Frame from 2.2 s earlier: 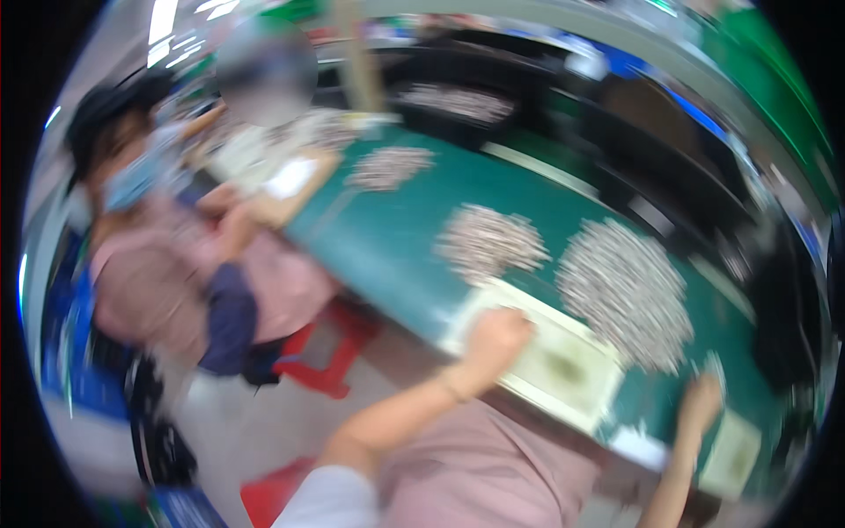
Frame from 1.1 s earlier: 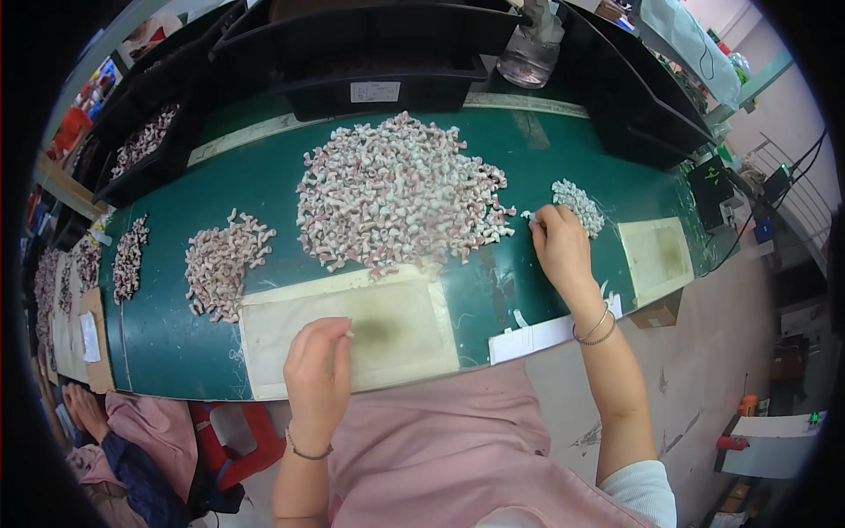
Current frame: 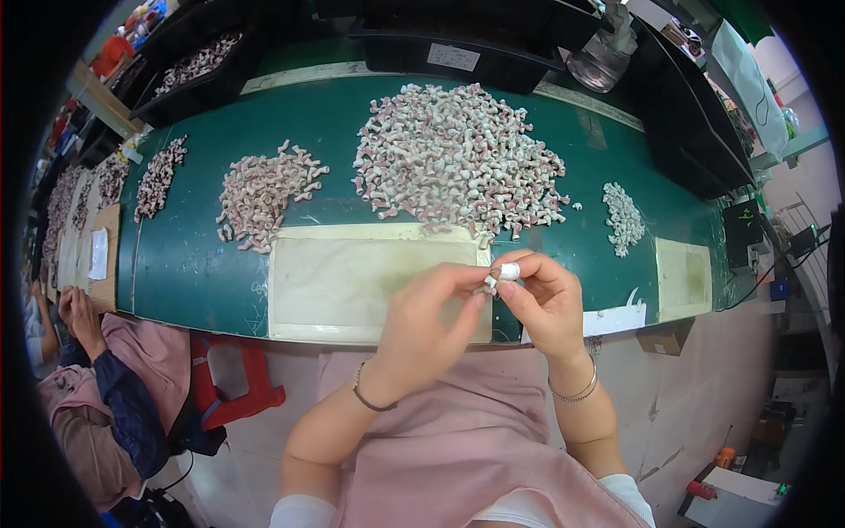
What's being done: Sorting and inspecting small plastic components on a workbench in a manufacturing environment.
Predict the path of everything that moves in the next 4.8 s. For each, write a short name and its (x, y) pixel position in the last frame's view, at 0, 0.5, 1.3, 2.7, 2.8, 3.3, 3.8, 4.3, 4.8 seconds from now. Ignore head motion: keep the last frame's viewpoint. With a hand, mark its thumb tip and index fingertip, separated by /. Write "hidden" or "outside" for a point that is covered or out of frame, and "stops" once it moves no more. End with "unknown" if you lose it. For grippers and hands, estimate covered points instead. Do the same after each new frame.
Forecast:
small pink plastic piece: hidden hidden hidden hidden hidden (445, 258) (464, 283) (466, 276) hidden
small white plastic piece: hidden hidden hidden hidden hidden (465, 264) (467, 289) (469, 278) hidden
left hand: (476, 298)/(481, 274) (470, 300)/(475, 282) (311, 196)/(302, 190) (356, 217)/(352, 210) (397, 231)/(394, 223) (446, 273)/(441, 246) (456, 296)/(458, 277) (459, 287)/(463, 271) (463, 298)/(470, 282)
right hand: (496, 288)/(497, 277) (484, 310)/(496, 290) (479, 243)/(496, 239) (537, 225)/(543, 216) (513, 236)/(520, 225) (473, 271)/(474, 260) (477, 294)/(478, 280) (469, 286)/(486, 273) (475, 292)/(492, 274)

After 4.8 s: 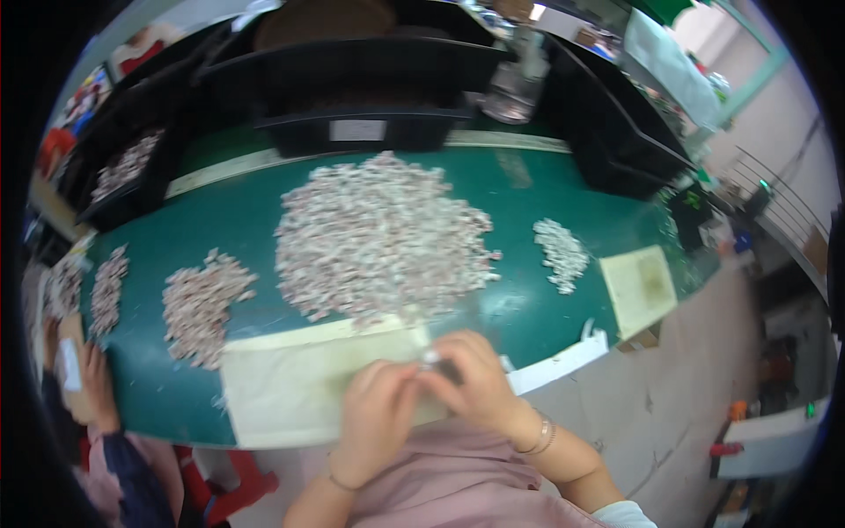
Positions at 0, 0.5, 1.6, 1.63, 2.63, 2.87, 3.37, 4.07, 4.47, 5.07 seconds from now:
small pink plastic piece: hidden hidden (298, 310) (302, 312) hidden hidden (402, 347) (410, 347) (412, 358) (414, 373)
small white plastic piece: hidden hidden hidden hidden hidden (451, 313) (408, 342) (414, 345) (416, 355) (419, 370)
left hand: (414, 381)/(417, 366) (291, 318)/(287, 304) (289, 321)/(292, 310) (294, 321)/(297, 311) (333, 343)/(328, 329) (381, 350)/(372, 331) (403, 357)/(395, 332) (409, 361)/(402, 343) (411, 368)/(403, 357) (405, 389)/(408, 363)
right hand: (424, 373)/(437, 353) (423, 322)/(438, 315) (545, 290)/(545, 289) (544, 290)/(544, 290) (528, 288)/(528, 288) (460, 326)/(465, 316) (419, 350)/(417, 337) (424, 355)/(428, 346) (423, 368)/(433, 359) (425, 368)/(429, 361)

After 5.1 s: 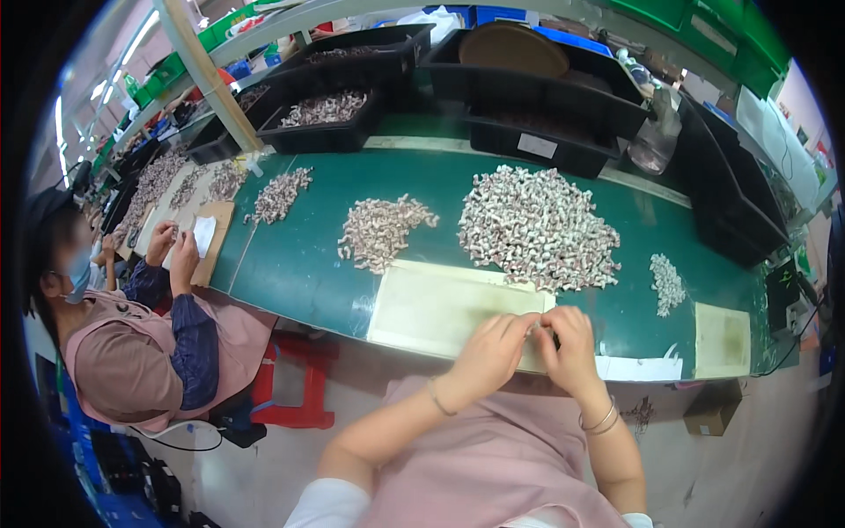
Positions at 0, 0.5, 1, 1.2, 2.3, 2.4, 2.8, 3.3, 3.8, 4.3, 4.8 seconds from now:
small pink plastic piece: hidden hidden hidden hidden (506, 288) (512, 293) (525, 312) (527, 317) (523, 318) (523, 325) hidden
small white plastic piece: hidden hidden hidden hidden hidden (627, 296) (539, 310) (531, 317) (526, 319) (526, 326) hidden
left hand: (518, 343)/(530, 319) (388, 250)/(394, 240) (400, 246)/(399, 241) (392, 252)/(389, 249) (500, 296)/(498, 288) (504, 302)/(503, 293) (521, 320)/(521, 306) (521, 328)/(523, 304) (519, 329)/(520, 312) (516, 338)/(519, 319) (384, 277)/(380, 267)
right hand: (539, 332)/(545, 326) (567, 300)/(576, 299) (661, 299)/(664, 296) (645, 287)/(651, 288) (650, 301)/(649, 294) (632, 300)/(634, 296) (541, 315)/(544, 303) (538, 318)/(537, 309) (529, 331)/(535, 317) (522, 339)/(534, 328) (534, 281)/(552, 277)

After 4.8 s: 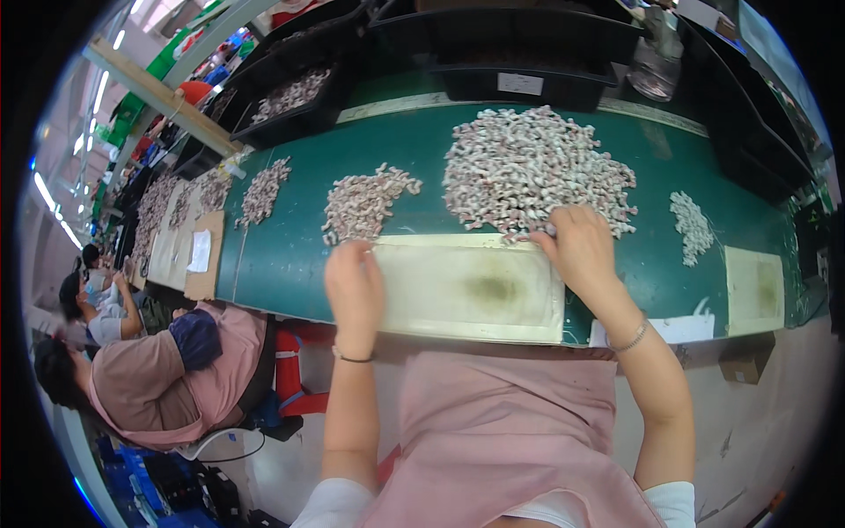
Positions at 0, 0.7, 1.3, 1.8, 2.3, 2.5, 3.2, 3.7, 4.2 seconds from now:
small pink plastic piece: hidden (355, 250) (413, 245) (518, 276) (535, 286) (521, 283) hidden hidden hidden
small white plastic piece: hidden hidden (640, 252) (582, 265) (540, 280) (526, 280) hidden hidden hidden
left hand: (371, 258)/(365, 248) (356, 258)/(349, 249) (409, 252)/(407, 240) (504, 285)/(513, 272) (529, 296)/(532, 270) (517, 293)/(518, 270) (470, 290)/(465, 272) (493, 269)/(483, 262) (518, 265)/(511, 249)
right hand: (536, 234)/(556, 227) (680, 228)/(678, 222) (646, 256)/(650, 250) (584, 272)/(589, 261) (542, 293)/(547, 277) (527, 291)/(537, 279) (463, 280)/(475, 263) (483, 265)/(498, 249) (495, 272)/(501, 252)

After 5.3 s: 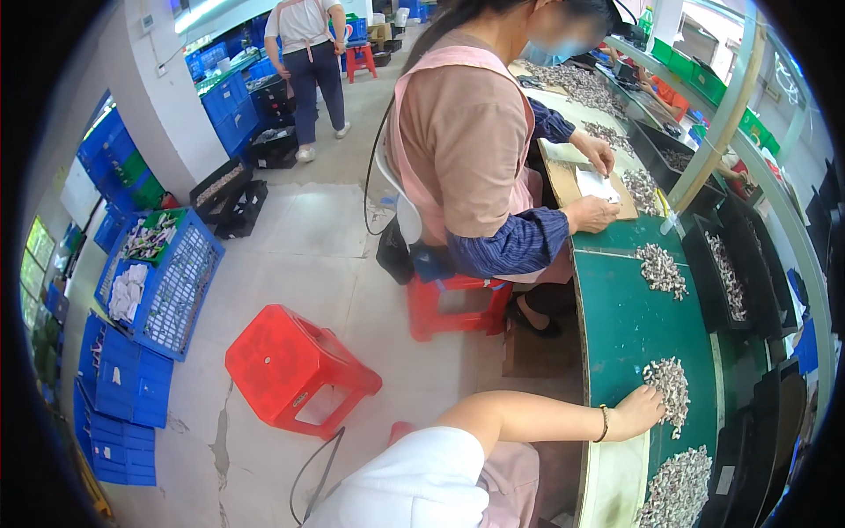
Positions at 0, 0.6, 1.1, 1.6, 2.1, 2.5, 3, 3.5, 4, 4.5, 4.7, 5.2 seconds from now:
left hand: (649, 416)/(650, 412) (640, 420)/(640, 417) (646, 449)/(648, 446) (634, 462)/(640, 462) (628, 458)/(630, 453) (642, 462)/(643, 459) (649, 492)/(656, 493) outside outside outside outside outside

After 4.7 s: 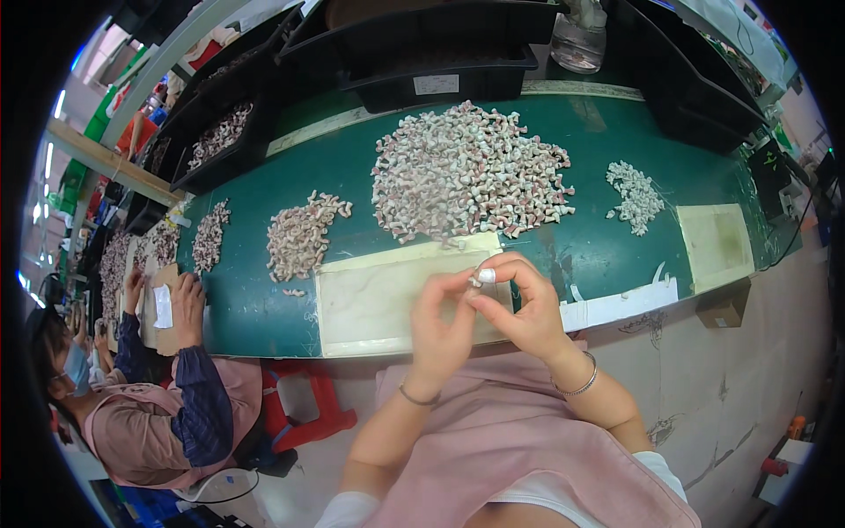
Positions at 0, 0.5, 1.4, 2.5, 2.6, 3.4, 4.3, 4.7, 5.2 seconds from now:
small pink plastic piece: hidden hidden hidden (445, 274) (444, 274) (448, 287) (519, 279) (509, 261) hidden
small white plastic piece: hidden hidden hidden (450, 275) (450, 275) (451, 286) (517, 282) (508, 258) hidden
left hand: (472, 294)/(467, 271) (466, 314)/(470, 283) (341, 218)/(355, 204) (437, 280)/(433, 259) (440, 281)/(434, 260) (444, 298)/(442, 276) (473, 299)/(462, 276) (471, 297)/(467, 279) (428, 349)/(428, 337)
right hand: (473, 300)/(482, 279) (483, 296)/(494, 287) (610, 230)/(612, 226) (456, 280)/(454, 265) (455, 280)/(453, 265) (456, 301)/(458, 286) (528, 276)/(532, 270) (515, 265)/(521, 256) (521, 234)/(528, 221)

